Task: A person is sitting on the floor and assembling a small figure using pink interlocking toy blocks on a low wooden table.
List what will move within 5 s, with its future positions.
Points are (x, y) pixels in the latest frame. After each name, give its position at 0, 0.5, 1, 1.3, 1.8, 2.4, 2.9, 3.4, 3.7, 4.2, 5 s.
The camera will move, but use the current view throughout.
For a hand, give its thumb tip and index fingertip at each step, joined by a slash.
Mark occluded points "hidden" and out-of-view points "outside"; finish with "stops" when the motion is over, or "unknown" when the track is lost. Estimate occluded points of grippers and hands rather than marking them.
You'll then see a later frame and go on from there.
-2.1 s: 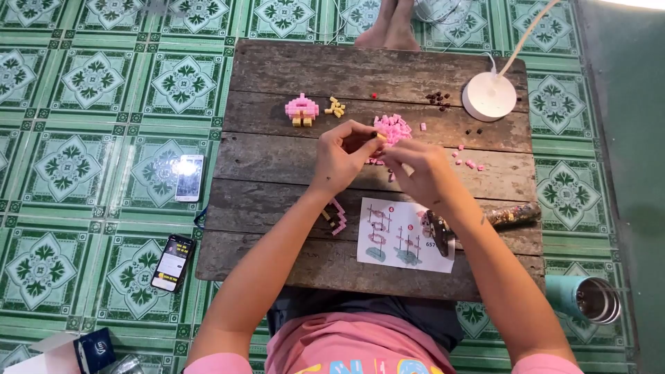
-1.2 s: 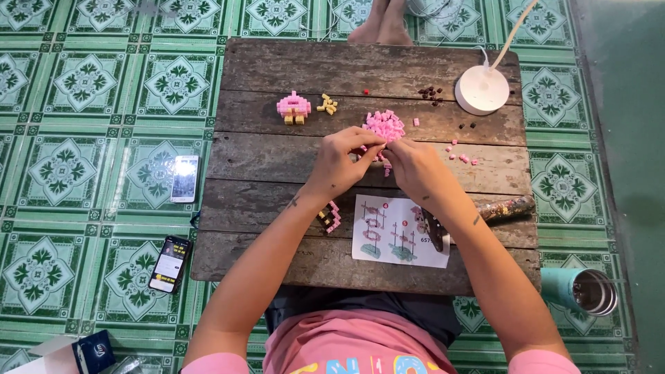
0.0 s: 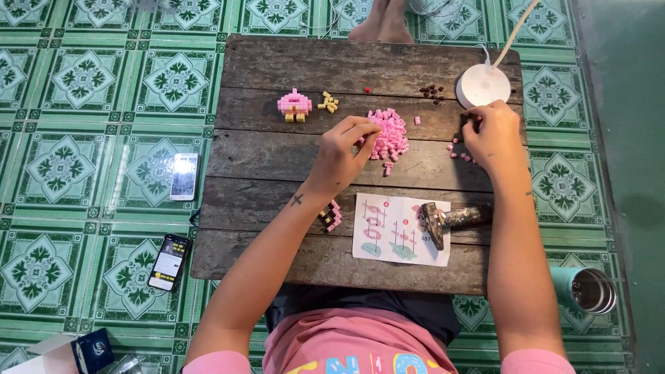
curved pink block assembly: (336, 215) (336, 215) (336, 215) (336, 215) (336, 215) (336, 215) (336, 215) (336, 215) (323, 198) (326, 184) (361, 162)
dark brown and yellow block strip: (325, 217) (325, 217) (325, 217) (325, 217) (325, 217) (325, 217) (325, 217) (325, 217) (316, 204) hidden hidden
small yellow block piece: (379, 131) (380, 132) (383, 136) (386, 143) (357, 119) (330, 97) hidden hidden hidden hidden hidden
left hand: (377, 134)/(381, 130) (377, 136)/(381, 132) (377, 135)/(383, 128) (381, 140)/(390, 137) (353, 108)/(352, 104) (323, 104)/(322, 100) (349, 154)/(345, 155) (353, 157)/(350, 155) (352, 148)/(347, 147) (337, 119)/(340, 144) (359, 145)/(362, 140)
right hand: (473, 122)/(468, 113) (468, 125)/(468, 117) (408, 134)/(407, 126) (392, 150)/(392, 150) (340, 117)/(350, 133) (344, 97)/(344, 95) (395, 160)/(392, 157) (381, 175)/(382, 167) (319, 208)/(330, 195) (335, 199)/(328, 181) (363, 154)/(366, 166)

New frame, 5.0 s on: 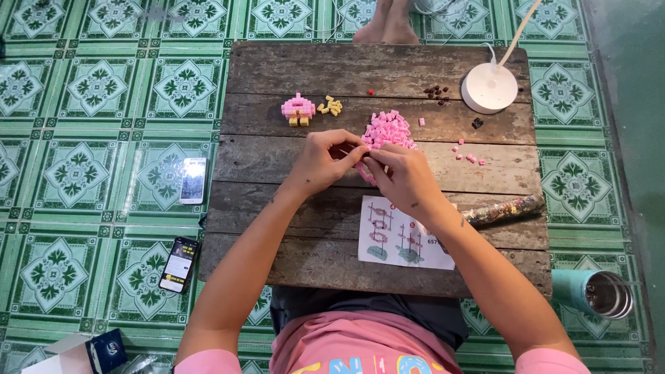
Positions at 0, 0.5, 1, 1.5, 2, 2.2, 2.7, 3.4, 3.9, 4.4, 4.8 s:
curved pink block assembly: (365, 166) (370, 140) (370, 135) (369, 135) (346, 114) (349, 117) (353, 122) (348, 129) (340, 121) (342, 120) (359, 132)
dark brown and yellow block strip: hidden (378, 148) (382, 138) (381, 140) (330, 213) stops
left hand: (364, 148)/(366, 143) (372, 167)/(376, 142) (365, 158)/(370, 143) (366, 156)/(373, 138) (353, 137)/(358, 122) (359, 140)/(361, 133) (366, 145)/(365, 138) (370, 147)/(368, 141) (362, 136)/(363, 134) (358, 132)/(361, 127) (368, 142)/(367, 142)
right hand: (368, 157)/(371, 169) (383, 136)/(380, 140) (375, 149)/(380, 146) (377, 150)/(381, 147) (339, 219)/(341, 210) (367, 177)/(381, 173) (367, 174)/(372, 177) (375, 156)/(382, 154) (393, 145)/(381, 148) (398, 152)/(384, 159) (370, 160)/(377, 163)

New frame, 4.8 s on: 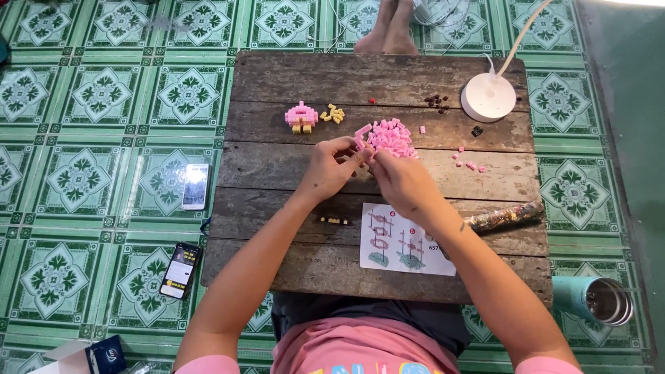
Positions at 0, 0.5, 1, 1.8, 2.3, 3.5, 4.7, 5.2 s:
curved pink block assembly: (362, 139) (345, 130) (355, 148) (352, 143) (353, 143) (362, 149) hidden hidden
left hand: (370, 149)/(369, 149) (361, 140)/(359, 143) (370, 152)/(373, 154) (371, 148)/(368, 152) (369, 148)/(368, 153) (375, 152)/(376, 161) (340, 334)/(348, 327) (351, 309)/(353, 307)
right hand: (372, 167)/(379, 169) (429, 143)/(424, 162) (373, 162)/(377, 168) (390, 149)/(386, 166) (387, 167)/(392, 179) (375, 165)/(385, 184) (388, 135)/(381, 130) (387, 134)/(378, 125)

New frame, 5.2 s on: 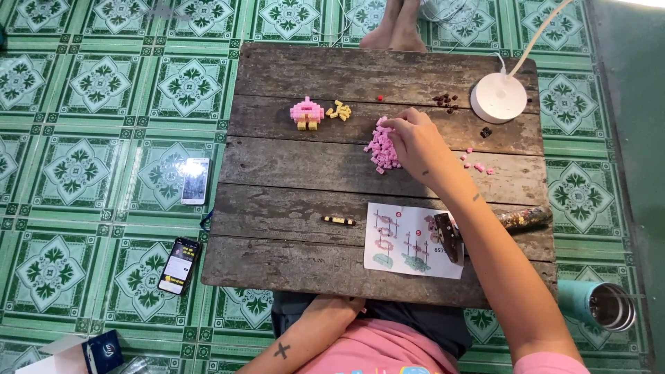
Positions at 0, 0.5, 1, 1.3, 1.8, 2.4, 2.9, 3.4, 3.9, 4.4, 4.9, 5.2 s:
left hand: (350, 309)/(353, 307) (341, 321)/(347, 321) (365, 175)/(357, 181) (374, 165)/(357, 163) (395, 159)/(385, 139) (363, 119)/(379, 129) (392, 148)/(392, 135) (377, 135)/(380, 123) (387, 141)/(387, 132) (386, 135)/(387, 128) (385, 135)/(385, 127) (385, 147)/(388, 124)
right hand: (392, 133)/(383, 124) (414, 129)/(397, 120) (419, 158)/(407, 131) (415, 160)/(415, 119) (405, 171)/(400, 124) (391, 158)/(390, 122) (398, 145)/(396, 137) (399, 143)/(395, 137) (398, 150)/(393, 144) (399, 143)/(398, 132) (385, 154)/(386, 151) (395, 151)/(401, 140)

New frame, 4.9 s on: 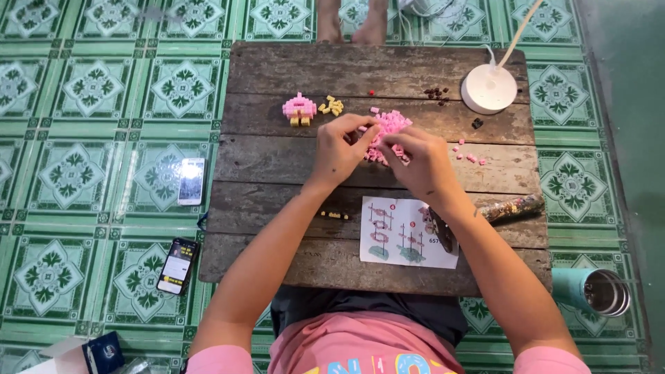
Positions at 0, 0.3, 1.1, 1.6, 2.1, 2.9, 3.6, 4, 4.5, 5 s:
dark brown and yellow block strip: (334, 215) (334, 215) (372, 142) (372, 146) (357, 126) (370, 129) (374, 131) (370, 125) (378, 139) (372, 131)
left hand: (378, 128)/(379, 119) (378, 140)/(381, 117) (382, 142)/(392, 133) (388, 144)/(393, 135) (374, 122)/(377, 116) (375, 123)/(379, 118) (382, 138)/(381, 128) (376, 131)/(376, 126) (384, 142)/(388, 130) (384, 137)/(386, 120)
right hand: (379, 146)/(379, 143) (389, 144)/(394, 133) (388, 149)/(388, 143) (395, 146)/(395, 142) (382, 171)/(371, 166) (383, 148)/(381, 147) (387, 146)/(400, 163) (411, 142)/(401, 142) (391, 139)/(392, 154) (386, 145)/(400, 163)

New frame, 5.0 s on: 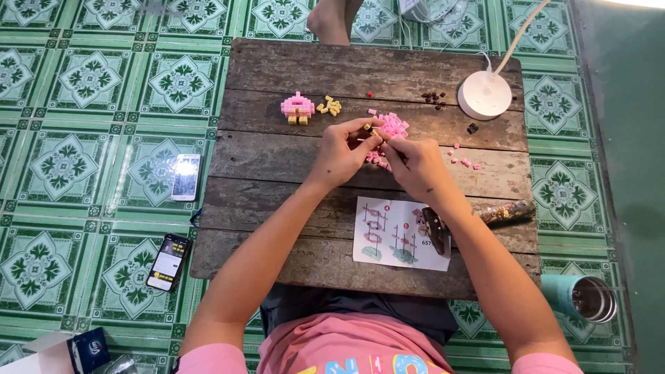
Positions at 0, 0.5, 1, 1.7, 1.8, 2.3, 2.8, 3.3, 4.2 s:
dark brown and yellow block strip: (370, 131) (364, 128) (376, 134) (333, 115) (326, 112) (296, 99) (297, 102) (333, 110) hidden
left hand: (382, 137)/(383, 121) (375, 132)/(379, 120) (382, 133)/(387, 127) (368, 129)/(373, 126) (345, 105)/(351, 104) (300, 88)/(305, 87) (303, 91)/(311, 80) (336, 107)/(345, 103) (387, 147)/(394, 144)
right hand: (383, 146)/(396, 165) (364, 170)/(371, 185) (408, 134)/(394, 143) (366, 156)/(357, 155) (362, 145)/(358, 143) (331, 100)/(333, 102) (398, 82)/(389, 75) (440, 86)/(431, 88) (399, 158)/(400, 155)

